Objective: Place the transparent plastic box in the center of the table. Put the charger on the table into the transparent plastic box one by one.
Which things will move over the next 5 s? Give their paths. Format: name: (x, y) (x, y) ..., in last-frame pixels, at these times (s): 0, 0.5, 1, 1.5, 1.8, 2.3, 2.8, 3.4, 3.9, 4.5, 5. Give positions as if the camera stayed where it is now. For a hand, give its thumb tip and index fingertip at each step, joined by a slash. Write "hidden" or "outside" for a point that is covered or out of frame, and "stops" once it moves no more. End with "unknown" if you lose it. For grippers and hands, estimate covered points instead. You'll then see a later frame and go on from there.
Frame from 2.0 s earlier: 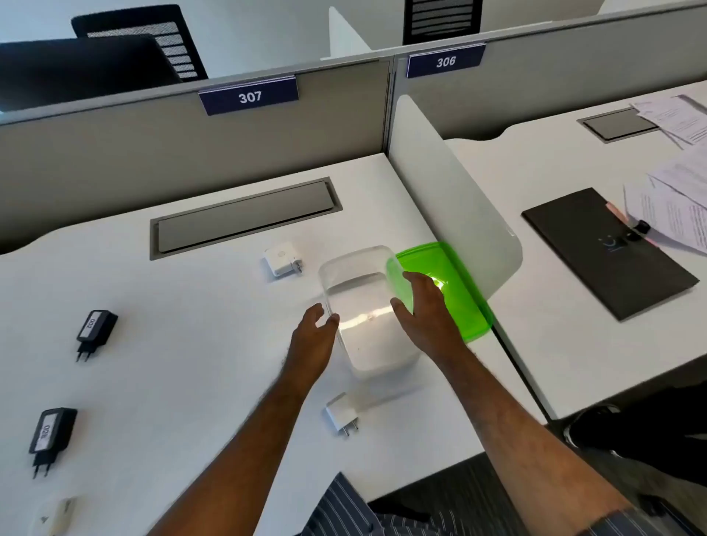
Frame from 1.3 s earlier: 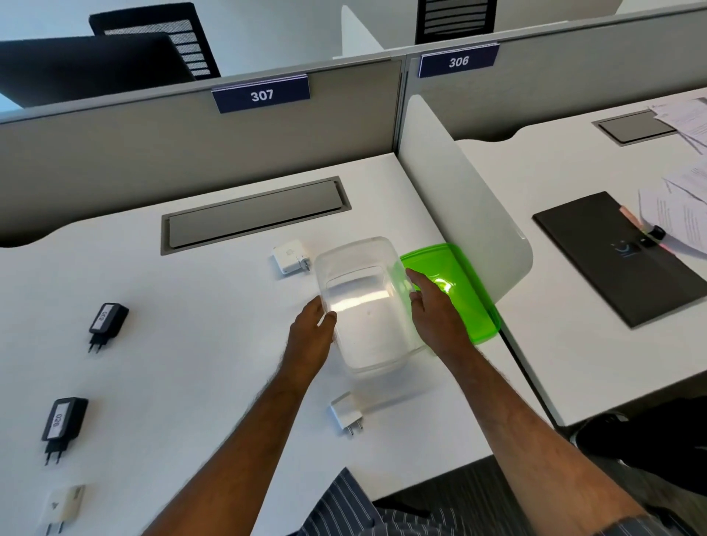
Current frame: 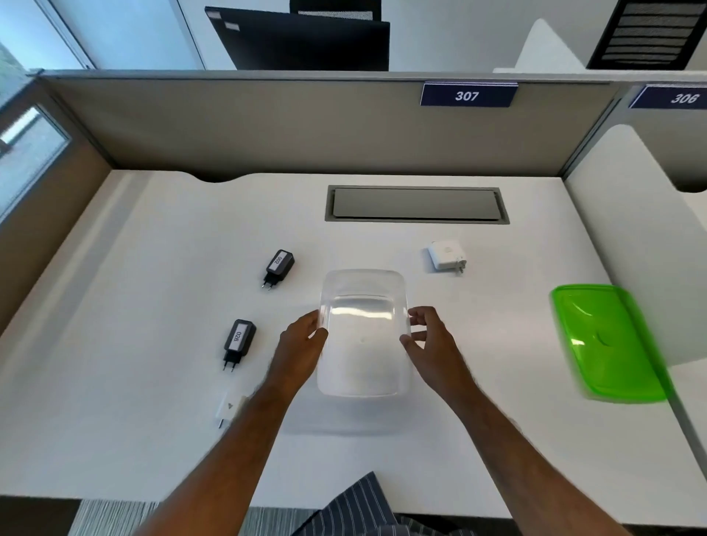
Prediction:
large white square charger: (446, 255) (446, 255) (446, 255) (446, 255) (446, 255) (439, 252) (430, 249) (359, 331) (348, 359) (347, 371) (347, 375)
left hand: (321, 332)/(334, 320) (325, 333)/(334, 318) (312, 324)/(308, 302) (317, 321)/(310, 299) (318, 322)/(310, 299) (318, 323)/(310, 299) (318, 322)/(310, 299) (316, 325)/(309, 299) (310, 307)/(314, 311) (324, 314)/(328, 315) (309, 334)/(300, 311)
right hand: (404, 336)/(409, 317) (400, 333)/(408, 321) (410, 319)/(419, 314) (429, 285)/(437, 281) (436, 265)/(461, 252) (430, 263)/(455, 248) (417, 263)/(444, 238) (352, 355)/(370, 303) (349, 387)/(349, 334) (349, 387)/(341, 350) (373, 343)/(372, 323)

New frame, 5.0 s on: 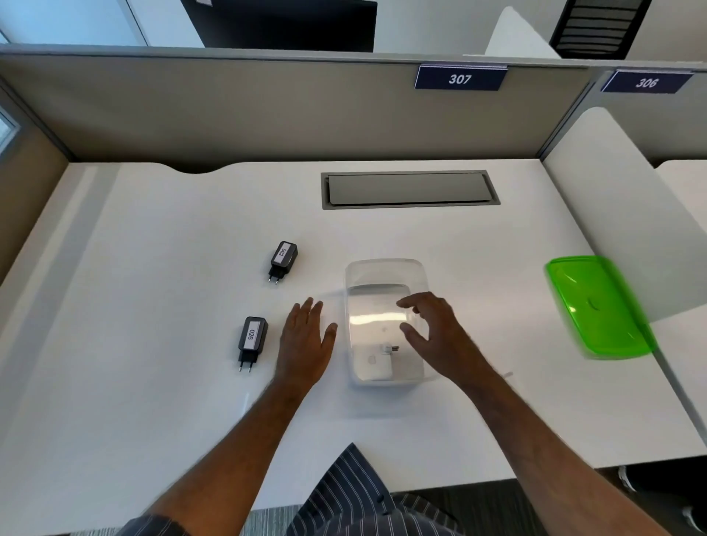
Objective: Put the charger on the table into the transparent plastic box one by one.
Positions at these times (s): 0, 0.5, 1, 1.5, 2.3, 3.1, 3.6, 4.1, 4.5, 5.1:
small white square charger: (507, 386) (506, 387) (506, 387) (502, 364) (401, 347) (406, 362) stops
left hand: (330, 325)/(316, 302) (331, 346)/(312, 315) (332, 348)/(314, 320) (337, 347)/(316, 319) (332, 347)/(314, 318) stops
right hand: (405, 327)/(401, 306) (478, 365)/(492, 346) (495, 413)/(498, 372) (493, 380)/(497, 350) (406, 361)/(411, 337) (413, 354)/(408, 337) (389, 336)/(391, 325) (323, 293)/(322, 282) (304, 256)/(283, 246) (298, 253)/(278, 252)

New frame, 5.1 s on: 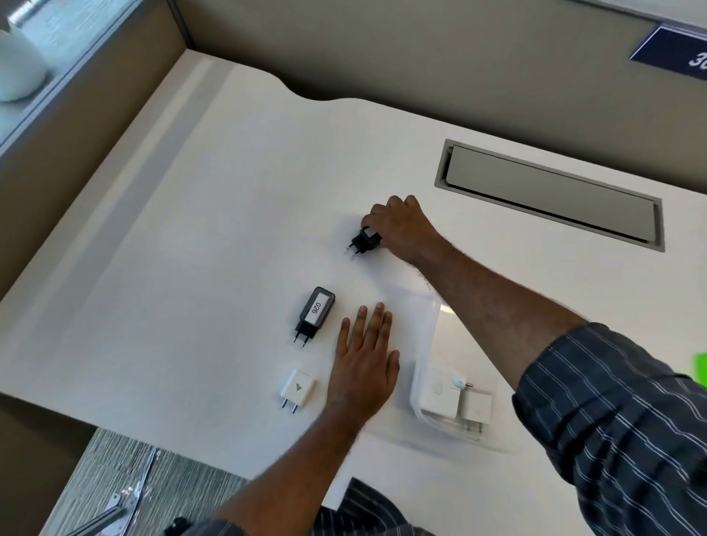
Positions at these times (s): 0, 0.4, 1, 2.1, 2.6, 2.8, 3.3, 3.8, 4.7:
black charger labelled 002: (368, 238) (387, 238) (487, 321) (453, 354) (457, 359) (460, 365) stops
black charger labelled 026: (316, 312) (316, 312) (316, 312) (316, 312) (316, 312) (316, 312) (316, 312) (316, 312) (347, 303)
left hand: (392, 350)/(382, 311) (391, 352)/(383, 313) (391, 353)/(384, 315) (392, 353)/(385, 314) (393, 354)/(386, 315) (393, 354)/(386, 315) (376, 401)/(375, 362) (368, 413)/(367, 374) (368, 414)/(367, 374)
right hand: (393, 234)/(371, 225) (397, 252)/(392, 230) (495, 346)/(497, 312) (473, 368)/(467, 356) (489, 371)/(475, 354) (477, 369)/(471, 347) (410, 340)/(407, 322) (350, 320)/(322, 296) (358, 318)/(362, 292)

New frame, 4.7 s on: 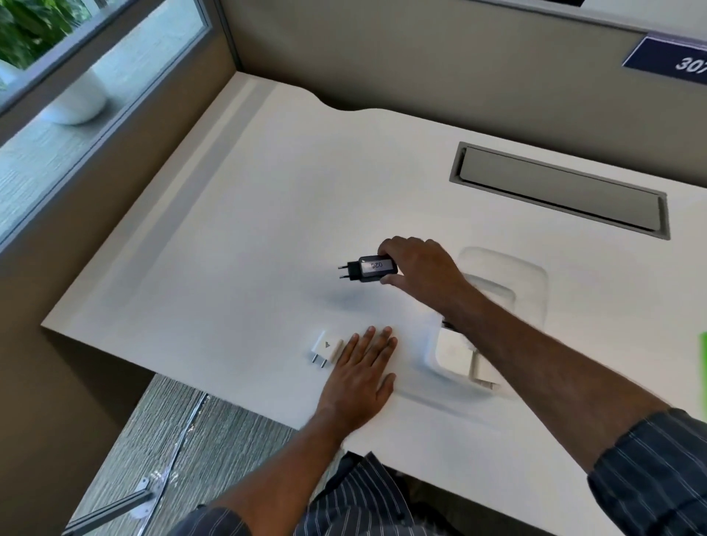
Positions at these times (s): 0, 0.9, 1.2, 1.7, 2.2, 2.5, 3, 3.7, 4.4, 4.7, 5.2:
black charger labelled 026: (372, 267) (495, 300) (479, 299) (470, 303) stops
slim white charger with logo: (326, 346) (326, 346) (326, 346) (326, 346) (326, 346) (326, 346) (326, 346) (325, 348) (390, 316) (446, 310) (493, 296)
left hand: (388, 371)/(388, 337) (389, 374)/(392, 337) (389, 374)/(393, 337) (389, 373)/(392, 337) (390, 374)/(392, 338) (389, 370)/(393, 332) (312, 333)/(309, 302) (292, 338)/(282, 305) (292, 339)/(284, 308) (325, 331)/(320, 299) (391, 319)/(391, 286)
right hand: (381, 280)/(385, 258) (506, 318)/(518, 303) (493, 312)/(505, 301) (512, 313)/(505, 316) (485, 305)/(483, 293) (459, 308)/(460, 294) (389, 334)/(391, 321) (334, 358)/(320, 336) (384, 336)/(390, 303) (441, 328)/(449, 298) (489, 311)/(497, 291)

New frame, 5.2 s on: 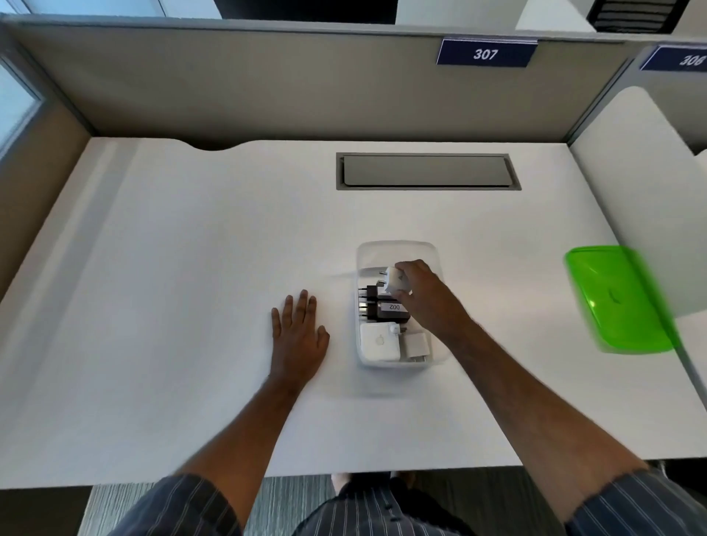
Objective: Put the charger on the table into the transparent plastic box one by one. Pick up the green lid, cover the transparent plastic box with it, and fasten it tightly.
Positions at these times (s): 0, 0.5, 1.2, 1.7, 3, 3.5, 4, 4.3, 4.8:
green plastic lid: (620, 298) (620, 298) (620, 298) (620, 298) (620, 298) (616, 300) (612, 300) (611, 289) (589, 252)
left hand: (318, 331)/(310, 301) (322, 327)/(313, 296) (321, 325)/(311, 295) (321, 322)/(313, 295) (554, 302)/(547, 279) (621, 319)/(589, 296) (598, 312)/(580, 286) (595, 303)/(578, 272) (568, 269)/(569, 246)
right hand: (395, 294)/(396, 275) (394, 281)/(392, 263) (403, 278)/(395, 269) (414, 292)/(412, 277) (613, 326)/(630, 309) (649, 345)/(668, 335) (652, 347)/(668, 329) (653, 333)/(681, 313) (654, 288)/(647, 275)

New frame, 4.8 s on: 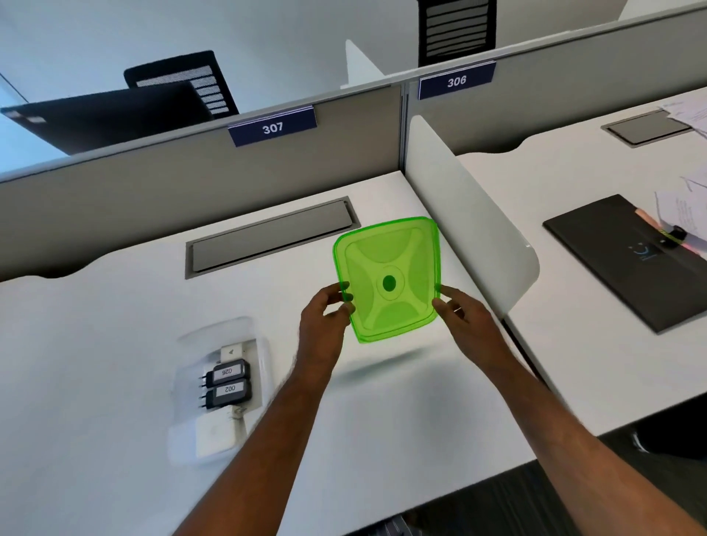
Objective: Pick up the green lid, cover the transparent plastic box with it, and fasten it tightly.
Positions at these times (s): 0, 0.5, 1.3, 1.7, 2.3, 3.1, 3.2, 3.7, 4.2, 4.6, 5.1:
green plastic lid: (389, 281) (336, 305) (256, 383) (231, 392) (230, 385) (236, 386) (237, 387) (239, 386) (237, 386) (229, 385) (230, 385)
left hand: (349, 310)/(345, 289) (282, 318)/(279, 297) (183, 382)/(184, 374) (171, 384)/(162, 380) (168, 379)/(168, 365) (181, 342)/(186, 334) (181, 342)/(186, 334) (184, 342)/(186, 335) (185, 371)/(174, 353) (170, 437)/(170, 428) (180, 453)/(188, 478)
right hand: (436, 302)/(434, 290) (393, 296)/(375, 293) (287, 367)/(290, 331) (249, 374)/(256, 338) (239, 357)/(246, 335) (246, 332)/(253, 329) (241, 318)/(247, 320) (245, 309)/(246, 320) (239, 307)/(251, 319) stops

